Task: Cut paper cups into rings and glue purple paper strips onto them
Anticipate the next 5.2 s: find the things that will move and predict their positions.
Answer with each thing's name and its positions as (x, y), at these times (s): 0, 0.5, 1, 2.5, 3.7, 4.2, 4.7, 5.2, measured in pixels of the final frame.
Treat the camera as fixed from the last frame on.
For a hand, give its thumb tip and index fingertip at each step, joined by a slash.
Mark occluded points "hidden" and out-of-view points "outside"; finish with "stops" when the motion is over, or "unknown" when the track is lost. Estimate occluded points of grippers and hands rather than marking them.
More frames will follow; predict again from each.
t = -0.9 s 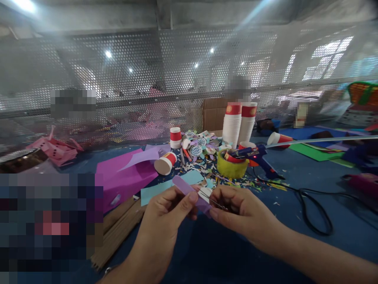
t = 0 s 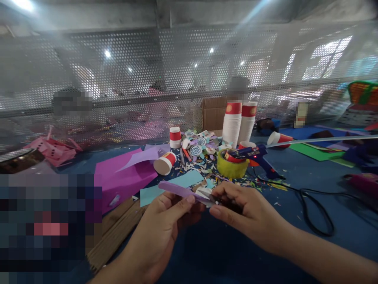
light purple paper strip: (185, 192) (186, 192) (186, 194) (186, 199) (187, 200) (189, 202) (187, 203) (187, 207)
small dark scissors: (216, 201) (219, 203) (221, 205) (223, 207) (222, 206) (223, 209) (223, 209) (222, 212)
left hand: (196, 192)/(201, 193) (200, 195)/(206, 193) (205, 197)/(208, 198) (205, 202)/(205, 204) (207, 205)/(207, 205) (211, 210)/(211, 206) (210, 210)/(206, 211) (213, 218)/(203, 215)
right hand: (209, 206)/(212, 208) (211, 209)/(218, 215) (213, 211)/(222, 217) (215, 212)/(225, 222) (213, 215)/(224, 220) (215, 215)/(227, 225) (214, 213)/(224, 227) (213, 215)/(221, 230)

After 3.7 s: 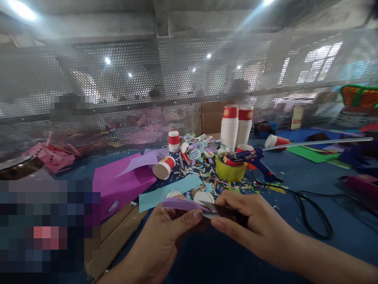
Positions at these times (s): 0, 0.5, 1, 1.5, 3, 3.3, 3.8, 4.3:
light purple paper strip: (185, 205) (188, 208) (185, 208) (186, 213) (190, 199) (194, 203) (192, 203) (195, 205)
left hand: (205, 210)/(205, 211) (209, 215)/(209, 211) (208, 216)/(204, 217) (211, 223)/(202, 221) (195, 197)/(195, 200) (193, 195)/(193, 200) (203, 204)/(204, 207) (208, 208)/(207, 208)
right hand: (211, 220)/(222, 225) (213, 220)/(225, 230) (212, 218)/(222, 232) (211, 221)/(220, 235) (207, 210)/(219, 218) (210, 209)/(222, 221) (211, 214)/(220, 223) (212, 220)/(224, 226)

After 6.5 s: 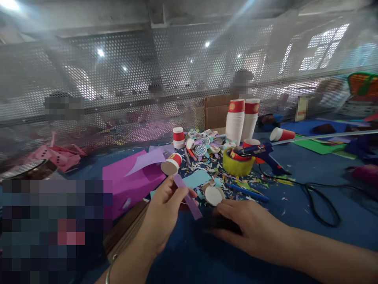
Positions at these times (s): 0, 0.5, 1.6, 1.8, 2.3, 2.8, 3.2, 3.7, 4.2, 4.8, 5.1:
light purple paper strip: (188, 196) (196, 202) (217, 218) (208, 197) (196, 194) (181, 186) (172, 183) (179, 188) (191, 193) (192, 194) (194, 196)
small dark scissors: (220, 224) (228, 232) (228, 232) (228, 232) (228, 232) (226, 227) (226, 214) (226, 197) stops
left hand: (190, 185)/(191, 189) (202, 195)/(200, 207) (228, 210)/(222, 228) (217, 192)/(219, 202) (211, 196)/(206, 191) (196, 182)/(193, 181) (188, 179)/(182, 174) (194, 183)/(188, 180) (207, 190)/(200, 188) (207, 192)/(203, 191) (209, 194)/(204, 193)
right hand: (217, 232)/(218, 226) (221, 213)/(222, 212) (225, 193)/(231, 206) (218, 206)/(219, 209) (223, 209)/(227, 215) (232, 233)/(229, 232) (231, 221)/(231, 223) (224, 199)/(221, 198) (224, 202)/(225, 205) stops

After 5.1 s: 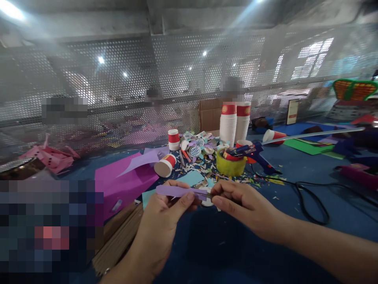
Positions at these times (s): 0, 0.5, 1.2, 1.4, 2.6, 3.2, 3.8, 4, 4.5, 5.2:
light purple paper strip: (181, 192) (181, 193) (175, 189) (176, 191) (179, 196) (176, 194) (199, 216) (201, 222) (196, 213) (204, 215)
small dark scissors: (213, 195) (213, 193) (212, 193) (212, 203) (210, 213) (214, 228) (215, 237) (215, 237) (215, 237) hidden
left hand: (196, 189)/(192, 189) (199, 190)/(194, 190) (190, 186)/(185, 186) (191, 190)/(188, 191) (192, 200)/(193, 201) (189, 196)/(187, 195) (203, 232)/(202, 228) (211, 240)/(205, 235) (209, 223)/(204, 221) (213, 226)/(213, 228)
right hand: (211, 197)/(214, 204) (212, 193)/(216, 205) (211, 194)/(220, 206) (208, 202)/(220, 214) (206, 217)/(219, 227) (214, 236)/(219, 233) (203, 209)/(208, 214) (198, 207)/(205, 215) (195, 201)/(207, 209) (197, 212)/(206, 207)

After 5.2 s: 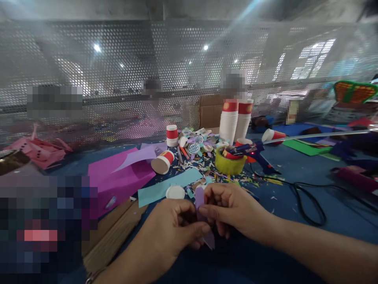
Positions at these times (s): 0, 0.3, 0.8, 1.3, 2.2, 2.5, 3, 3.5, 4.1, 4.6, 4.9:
light purple paper strip: (203, 217) (214, 217) (214, 211) (189, 198) (180, 187) (181, 189) (199, 202) (203, 206) (191, 204) (191, 234) (191, 234)
small dark scissors: hidden hidden hidden (212, 236) (220, 216) (217, 198) (212, 204) (214, 206) (215, 209) (218, 223) (221, 217)
round-tipped purple paper piece: hidden hidden hidden hidden hidden hidden hidden hidden hidden (184, 187) (196, 200)
left hand: (212, 229)/(212, 231) (217, 218)/(211, 224) (216, 218)/(208, 211) (192, 201)/(194, 188) (181, 192)/(183, 174) (184, 195)/(184, 175) (203, 212)/(203, 187) (205, 219)/(210, 189) (191, 215)/(197, 189) (188, 201)/(194, 195) (204, 215)/(207, 206)
right hand: (196, 214)/(205, 209) (203, 214)/(210, 206) (206, 209)/(213, 206) (216, 230)/(218, 229) (226, 224)/(226, 220) (213, 205)/(215, 201) (210, 207)/(216, 212) (211, 211)/(218, 218) (213, 218)/(220, 218) (220, 233)/(225, 226) (222, 225)/(226, 219)

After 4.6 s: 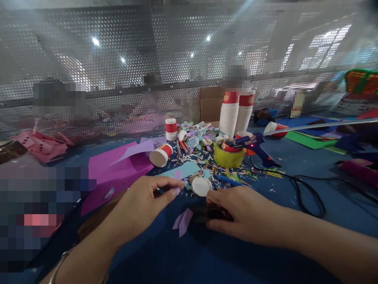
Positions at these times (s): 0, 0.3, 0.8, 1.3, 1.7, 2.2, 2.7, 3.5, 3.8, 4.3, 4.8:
small dark scissors: (211, 213) (215, 208) (216, 206) (224, 208) stops
blue hot glue gun: (255, 143) (255, 143) (255, 143) (255, 143) (255, 143) (253, 142) (262, 130) (216, 171) (216, 173) (225, 170) (233, 158)
round-tipped purple paper piece: (178, 178) (189, 190) (204, 219) (204, 215) (217, 214) stops
left hand: (181, 192)/(188, 186) (196, 205)/(200, 197) (190, 213)/(195, 218) (219, 258)/(220, 237) (232, 265)/(237, 240) (218, 266)/(226, 247) (237, 283)/(237, 240) (233, 260)/(242, 248) (237, 253)/(243, 244) (231, 259)/(239, 243) (228, 252)/(238, 243)
right hand: (214, 223)/(218, 216) (216, 215)/(220, 209) (216, 203)/(224, 200) (244, 157)/(256, 161) (254, 152)/(269, 156) (246, 152)/(255, 153) (246, 144)/(258, 152) (212, 188)/(220, 194) (213, 193)/(224, 198) (222, 191)/(231, 195) (229, 172)/(249, 183)

